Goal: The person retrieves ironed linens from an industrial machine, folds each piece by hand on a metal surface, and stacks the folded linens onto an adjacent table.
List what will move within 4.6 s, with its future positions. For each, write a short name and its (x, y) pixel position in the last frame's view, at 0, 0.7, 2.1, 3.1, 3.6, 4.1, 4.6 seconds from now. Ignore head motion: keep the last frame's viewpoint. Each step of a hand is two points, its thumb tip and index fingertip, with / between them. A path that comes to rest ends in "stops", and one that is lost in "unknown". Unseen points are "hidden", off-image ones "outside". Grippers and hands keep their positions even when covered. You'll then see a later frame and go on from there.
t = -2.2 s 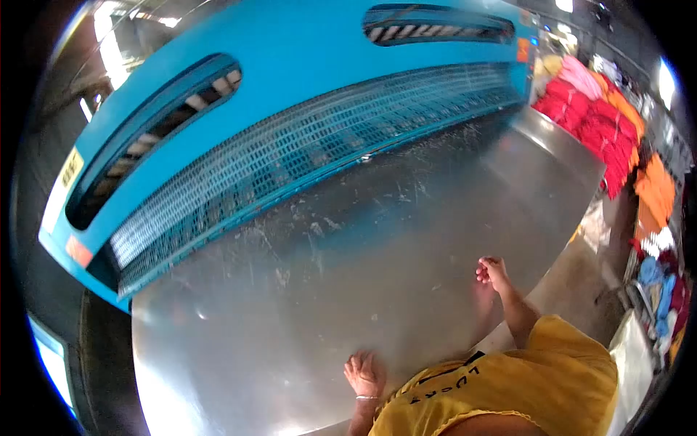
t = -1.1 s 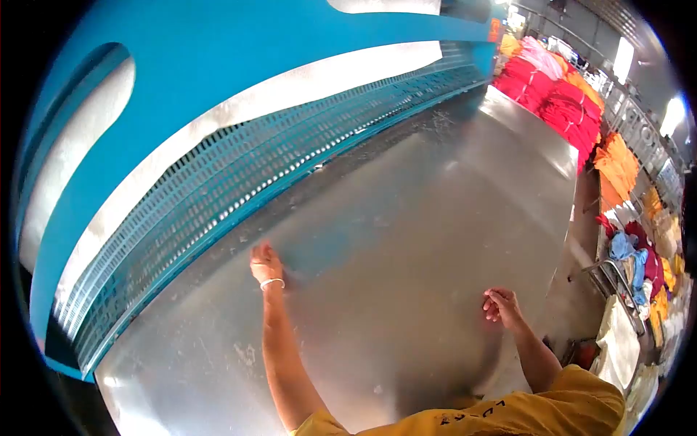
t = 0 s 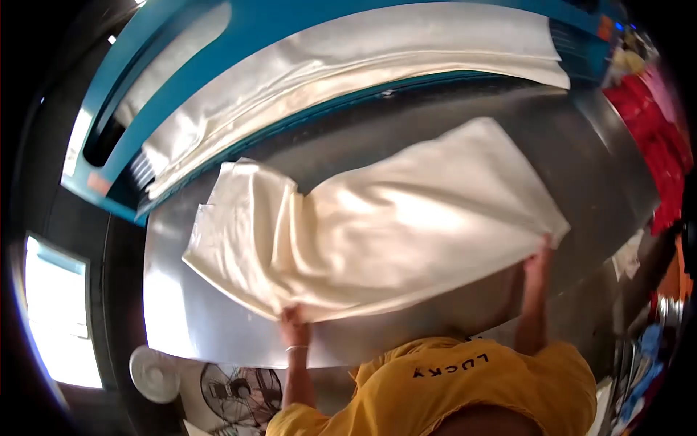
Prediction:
cream patterned linen: (370, 234) (350, 254) (307, 271) (215, 291) stops
left hand: (303, 320)/(301, 307) (243, 315)/(224, 324) (275, 333)/(274, 328) unknown
right hand: (547, 239)/(542, 230) (445, 286)/(441, 278) (313, 231)/(322, 222) (324, 265)/(327, 265) unknown

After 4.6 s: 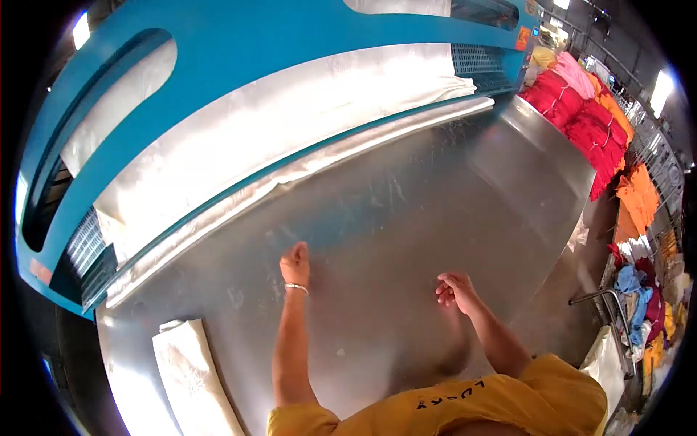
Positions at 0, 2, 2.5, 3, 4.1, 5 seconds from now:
cream patterned linen: (194, 381) (194, 381) (187, 412) (210, 422) stops
cream patterned linen: (283, 180) (366, 274) (343, 268) (428, 263) (424, 293) (636, 366)
left hand: (305, 248)/(302, 245) (266, 280)/(264, 275) (207, 373)/(194, 374) (346, 283)/(347, 265) (374, 373)/(364, 368) (622, 352)/(619, 347)
right hand: (446, 275)/(441, 280) (438, 284)/(433, 266) (486, 271)/(489, 257) (527, 268)/(527, 264) (469, 284)/(463, 279) unknown

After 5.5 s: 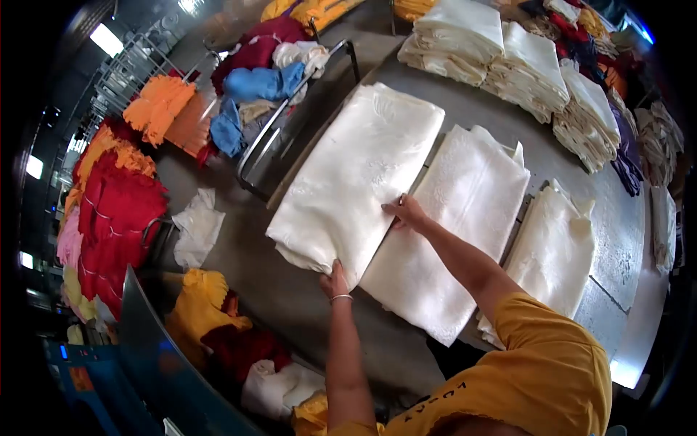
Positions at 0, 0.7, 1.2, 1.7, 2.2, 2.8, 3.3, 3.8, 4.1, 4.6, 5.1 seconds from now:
left hand: (335, 259)/(336, 263) outside outside outside outside outside outside outside outside outside outside
right hand: (384, 207)/(392, 211) outside outside outside (192, 413)/(196, 409) outside outside outside outside outside (352, 433)/(346, 422)

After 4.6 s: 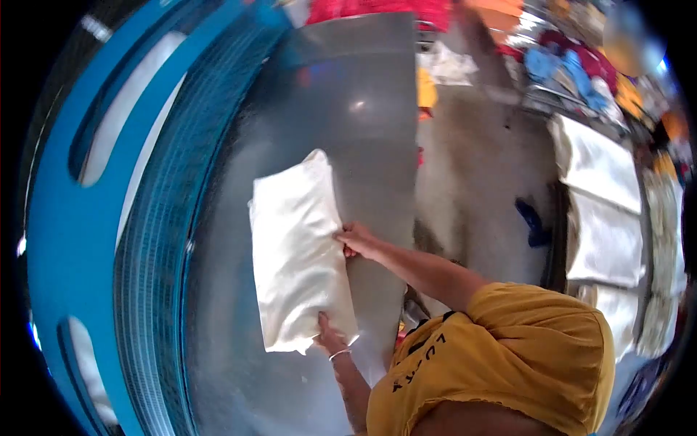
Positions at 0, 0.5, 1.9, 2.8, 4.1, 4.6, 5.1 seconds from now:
cream patterned linen: (300, 256) (514, 222) (590, 160) stops
cream patterned linen: hidden hidden (193, 267) (258, 261) (273, 309) (336, 231) (302, 261)
left hand: (326, 319)/(323, 317) (481, 258)/(476, 249) (248, 288)/(242, 285) (304, 391)/(300, 388) (262, 406)/(263, 406) (430, 279)/(386, 267) (357, 350)/(352, 343)
right hand: (335, 235)/(338, 241) (572, 208)/(566, 203) (330, 247)/(321, 237) (323, 186)/(321, 188) (370, 192)/(369, 181) (398, 176)/(389, 176) (355, 224)/(354, 220)

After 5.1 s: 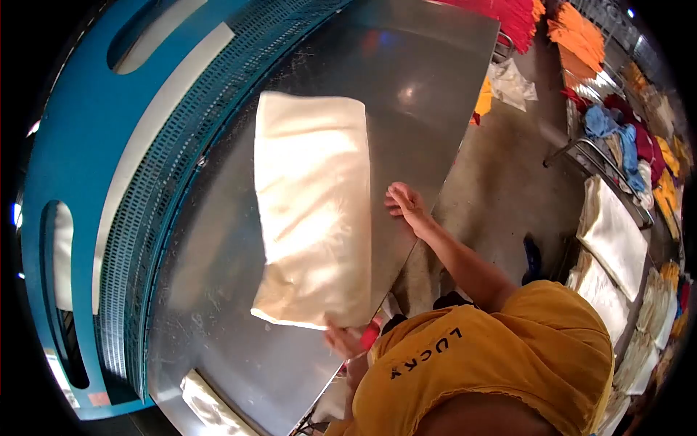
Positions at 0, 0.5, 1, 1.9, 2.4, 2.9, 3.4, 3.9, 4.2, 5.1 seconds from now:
cream patterned linen: (314, 209) (400, 233) (590, 274) (611, 232) stops
cream textured linen: hidden (276, 114) (276, 114) (276, 114) (176, 180) (198, 221) (291, 205) (205, 224) (220, 264) (359, 193)
left hand: (334, 316)/(331, 307) (375, 320)/(369, 296) (566, 307)/(571, 301) (305, 222)/(303, 216) (210, 202)/(204, 196) (259, 329)/(252, 323) (324, 297)/(321, 285) (236, 261)/(226, 252) (230, 361)/(228, 371) (398, 266)/(380, 258)
right hand: (380, 192)/(379, 189) (451, 244)/(445, 243) (634, 345)/(632, 341) (413, 218)/(411, 206) (321, 210)/(317, 204) (340, 175)/(339, 173) (479, 79)/(479, 79) (309, 236)/(296, 227) (396, 175)/(391, 165) (350, 251)/(330, 240)

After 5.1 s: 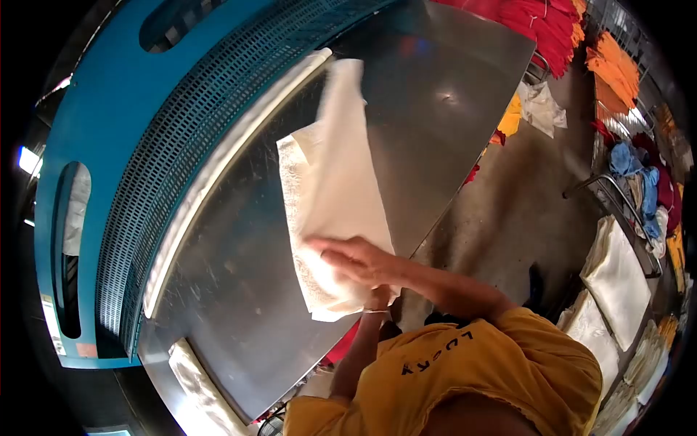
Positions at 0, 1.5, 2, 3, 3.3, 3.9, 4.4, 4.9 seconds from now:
cream textured linen: (338, 207) (600, 388) (581, 367) hidden hidden hidden hidden hidden
plain cream linen: (212, 169) (212, 169) (212, 169) (225, 203) (247, 231) (288, 214) (266, 233) (270, 227)
left hand: (390, 275)/(375, 264) (557, 354)/(561, 338) (424, 255)/(424, 244) (255, 239)/(256, 237) (244, 331)/(243, 325) (320, 218)/(302, 207) (216, 314)/(208, 322) (326, 267)/(318, 262)
right hand: (335, 255)/(320, 241) (582, 385)/(589, 391) (490, 283)/(499, 270) (320, 208)/(320, 197) (337, 162)/(335, 164) (324, 174)/(318, 164) (371, 200)/(372, 193) (253, 222)/(253, 218)

